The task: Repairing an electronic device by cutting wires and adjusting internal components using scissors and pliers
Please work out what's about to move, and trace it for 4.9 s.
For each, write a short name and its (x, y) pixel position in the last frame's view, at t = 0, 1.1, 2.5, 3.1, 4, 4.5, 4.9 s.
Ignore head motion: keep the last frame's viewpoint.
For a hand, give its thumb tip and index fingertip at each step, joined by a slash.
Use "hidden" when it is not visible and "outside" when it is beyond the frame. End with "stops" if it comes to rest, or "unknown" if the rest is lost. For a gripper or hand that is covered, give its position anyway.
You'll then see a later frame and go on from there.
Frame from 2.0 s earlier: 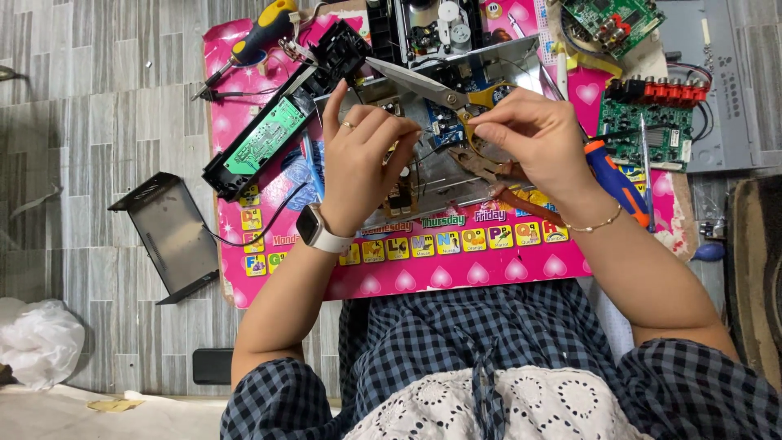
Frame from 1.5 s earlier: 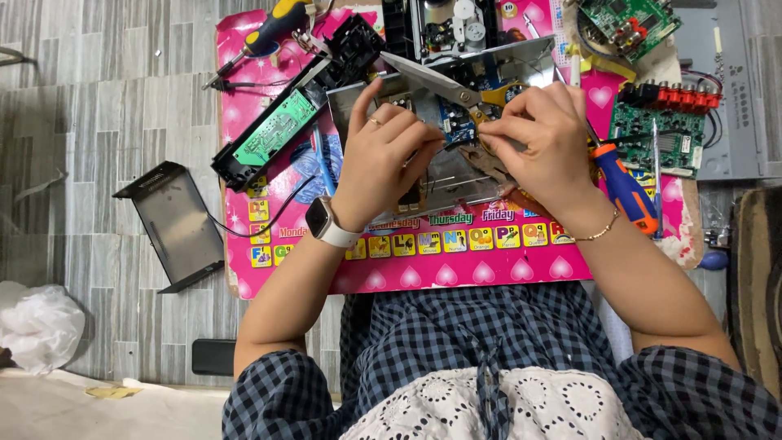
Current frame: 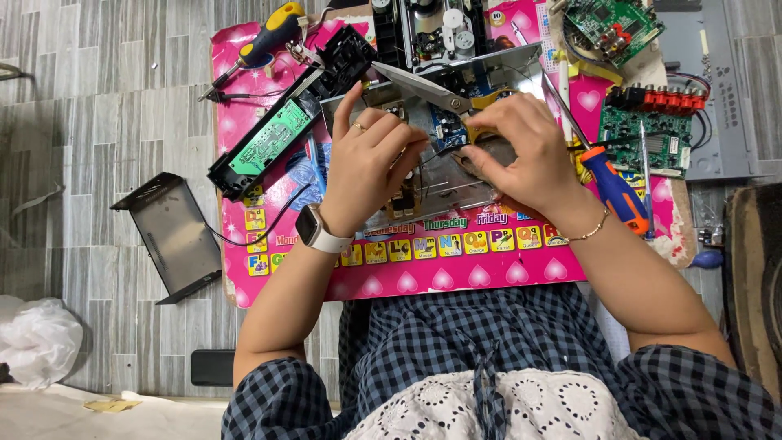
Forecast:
left hand: (425, 142)/(421, 138) (434, 137)/(425, 146) (436, 144)/(430, 145) (444, 148)/(436, 156) (399, 111)/(394, 118) (443, 151)/(437, 152) (442, 150)/(436, 152)
right hand: (465, 149)/(470, 126) (471, 132)/(479, 140) (454, 152)/(451, 147) (462, 143)/(465, 147) (489, 116)/(495, 102) (457, 151)/(455, 153) (461, 142)/(464, 151)

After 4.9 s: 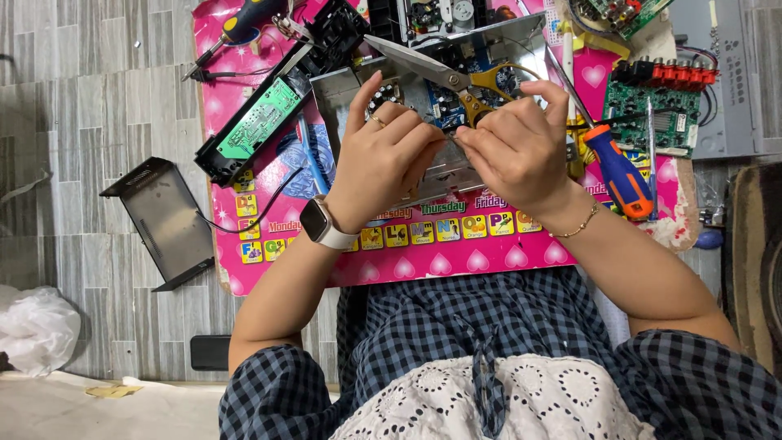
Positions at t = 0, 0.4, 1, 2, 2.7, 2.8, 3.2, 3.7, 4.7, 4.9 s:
right hand: (462, 125)/(465, 134) (463, 122)/(470, 139) (458, 132)/(453, 133) (459, 138)/(448, 128) (457, 131)/(464, 142) (458, 131)/(466, 142) (453, 134)/(450, 121) (459, 131)/(456, 132) (455, 133)/(456, 135) (452, 132)/(459, 141)

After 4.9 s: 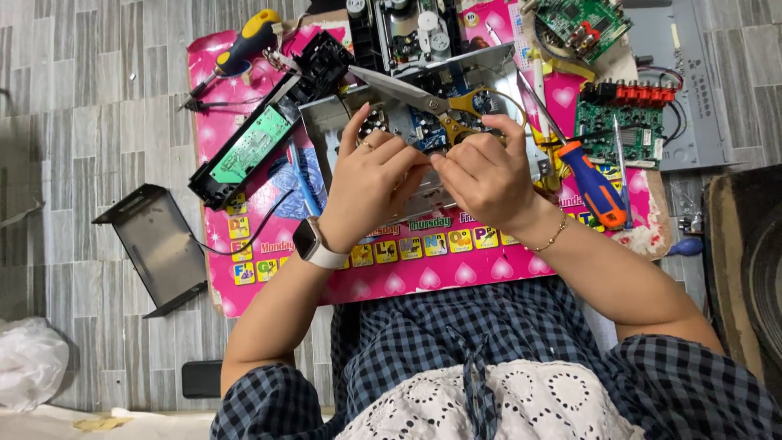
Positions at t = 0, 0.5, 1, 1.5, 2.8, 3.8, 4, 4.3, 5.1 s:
left hand: (425, 157)/(420, 164) (418, 157)/(412, 160) (418, 153)/(413, 161) (420, 157)/(413, 164) (365, 117)/(364, 121) (374, 123)/(372, 127) stops
right hand: (432, 151)/(438, 160) (425, 157)/(434, 143) (432, 151)/(433, 149) (434, 146)/(450, 163) (457, 132)/(460, 113) (492, 95)/(488, 107) (495, 93)/(494, 103) (490, 100)/(493, 107) (492, 101)/(493, 101)

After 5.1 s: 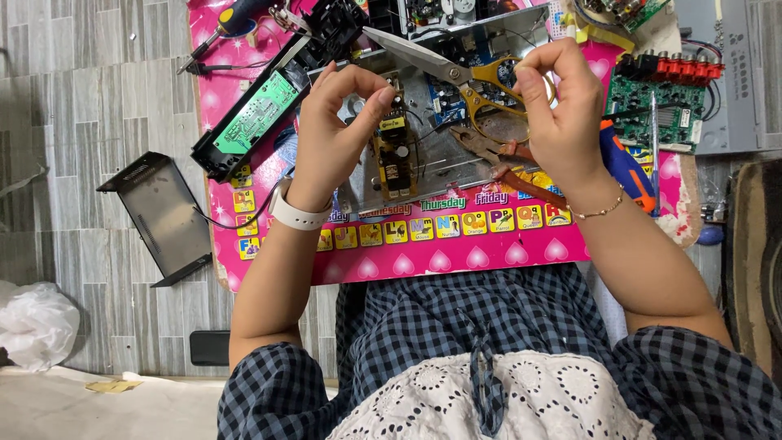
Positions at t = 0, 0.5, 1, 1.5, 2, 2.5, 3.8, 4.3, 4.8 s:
thin black wire: (436, 128) (436, 128) (436, 128) (436, 128) (436, 128) (450, 130) stops
left hand: (390, 94)/(386, 103) (390, 93)/(386, 102) (389, 93)/(386, 103) (389, 91)/(388, 94) (340, 77)/(376, 58) (441, 145)/(439, 151) (442, 136)/(442, 137) stops
right hand: (522, 71)/(523, 71) (525, 73)/(526, 68) (527, 72)/(529, 65) (526, 73)/(531, 66) (498, 97)/(500, 96) (462, 135)/(462, 134) (458, 126)/(456, 131) (465, 117)/(472, 150) (463, 127)/(465, 138)

